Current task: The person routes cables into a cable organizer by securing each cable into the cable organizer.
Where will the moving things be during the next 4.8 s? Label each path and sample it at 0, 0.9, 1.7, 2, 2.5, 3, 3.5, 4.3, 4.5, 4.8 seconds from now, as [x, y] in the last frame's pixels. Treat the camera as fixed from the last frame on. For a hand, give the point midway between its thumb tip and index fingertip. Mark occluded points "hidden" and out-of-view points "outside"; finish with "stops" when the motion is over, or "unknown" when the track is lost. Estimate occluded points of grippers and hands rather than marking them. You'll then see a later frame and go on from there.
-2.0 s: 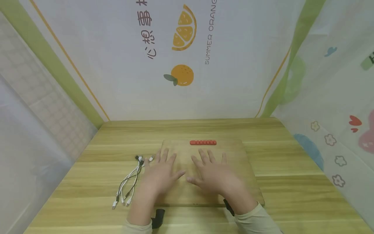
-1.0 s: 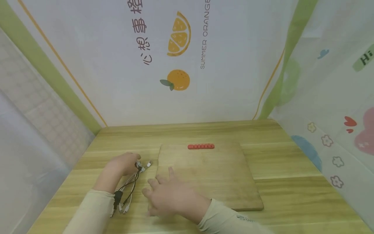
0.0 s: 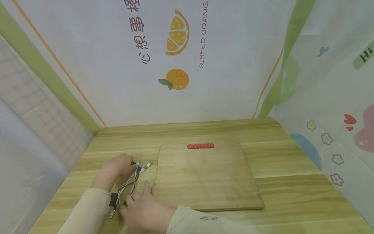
black USB cable: [134, 184] [136, 183] [137, 179] [134, 179] [132, 176] [129, 171] [141, 161] [170, 145] [177, 143] [185, 145]
left hand: [130, 165] [132, 166] [133, 165] [132, 164] [131, 160] [130, 154] [137, 142] [170, 125] [176, 124] [184, 126]
right hand: [119, 223] [121, 224] [120, 214] [120, 215] [121, 214] [121, 208] [147, 191] [171, 170] [177, 168] [187, 171]

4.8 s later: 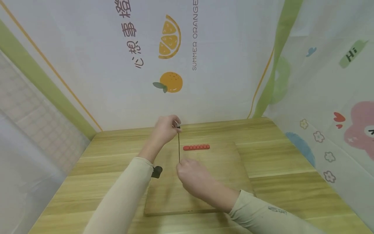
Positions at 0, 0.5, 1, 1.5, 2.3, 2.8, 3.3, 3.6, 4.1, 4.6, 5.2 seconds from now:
black USB cable: [179, 146] [187, 152] [189, 155] [189, 155] [189, 157] [189, 156] [189, 157] [189, 158] [188, 158] stops
left hand: [178, 128] [186, 135] [188, 141] [188, 143] [185, 142] [186, 144] [185, 142] [186, 143] [188, 142] [183, 142] [161, 142]
right hand: [181, 173] [189, 178] [191, 181] [188, 179] [186, 184] [184, 178] [186, 188] [186, 192] [184, 191] [180, 187] [158, 196]

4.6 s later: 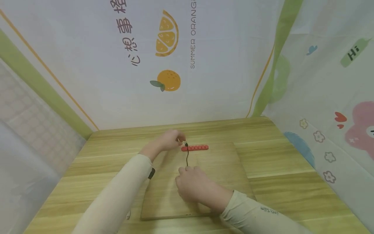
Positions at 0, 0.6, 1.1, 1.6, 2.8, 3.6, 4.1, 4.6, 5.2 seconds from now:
white USB cable: [129, 215] [129, 215] [129, 215] [129, 215] [124, 191] [123, 192] [118, 193] [121, 190] [122, 186]
left hand: [181, 142] [158, 142] [134, 152] [121, 164] [120, 171] stops
right hand: [178, 188] [155, 198] [135, 210] [127, 222] [124, 227] [125, 221] [126, 223] [124, 220] [131, 208]

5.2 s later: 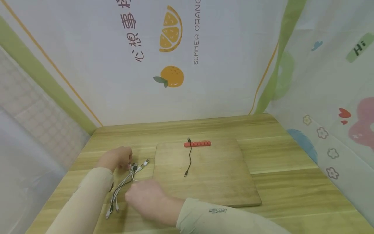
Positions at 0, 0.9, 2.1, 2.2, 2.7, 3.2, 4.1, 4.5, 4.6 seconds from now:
white USB cable: [133, 177] [130, 171] [159, 149] [162, 146] [177, 139] [186, 146] [191, 150] [194, 152] [194, 153]
left hand: [124, 167] [120, 156] [148, 127] [151, 125] [168, 121] [176, 126] [184, 133] [188, 136] [189, 137]
right hand: [136, 202] [138, 199] [163, 175] [166, 173] [180, 165] [187, 168] [190, 178] [193, 181] [194, 181]

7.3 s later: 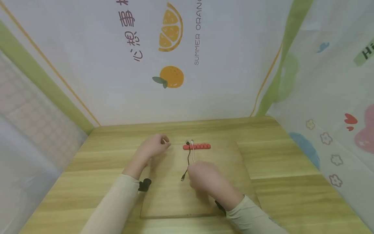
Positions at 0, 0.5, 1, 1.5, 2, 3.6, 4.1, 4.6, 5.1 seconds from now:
white USB cable: [118, 189] [118, 189] [118, 189] [122, 181] [124, 178] [123, 177] [128, 178] stops
left hand: [166, 142] [136, 160] [131, 171] [131, 166] [132, 158] [134, 157] [129, 158] [131, 165] [128, 163]
right hand: [191, 181] [159, 199] [147, 211] [145, 217] [144, 216] [112, 220] [116, 223] unknown

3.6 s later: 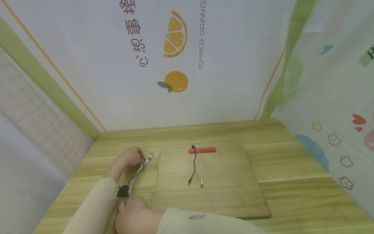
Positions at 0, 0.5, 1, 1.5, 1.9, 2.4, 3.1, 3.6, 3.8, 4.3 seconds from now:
white USB cable: [131, 180] [136, 181] [133, 183] [133, 182] [129, 173] [138, 163] [166, 153] [194, 154] [200, 155] [203, 157]
left hand: [140, 161] [135, 162] [137, 169] [134, 167] [130, 152] [136, 140] [164, 130] [192, 133] [197, 136] [199, 142]

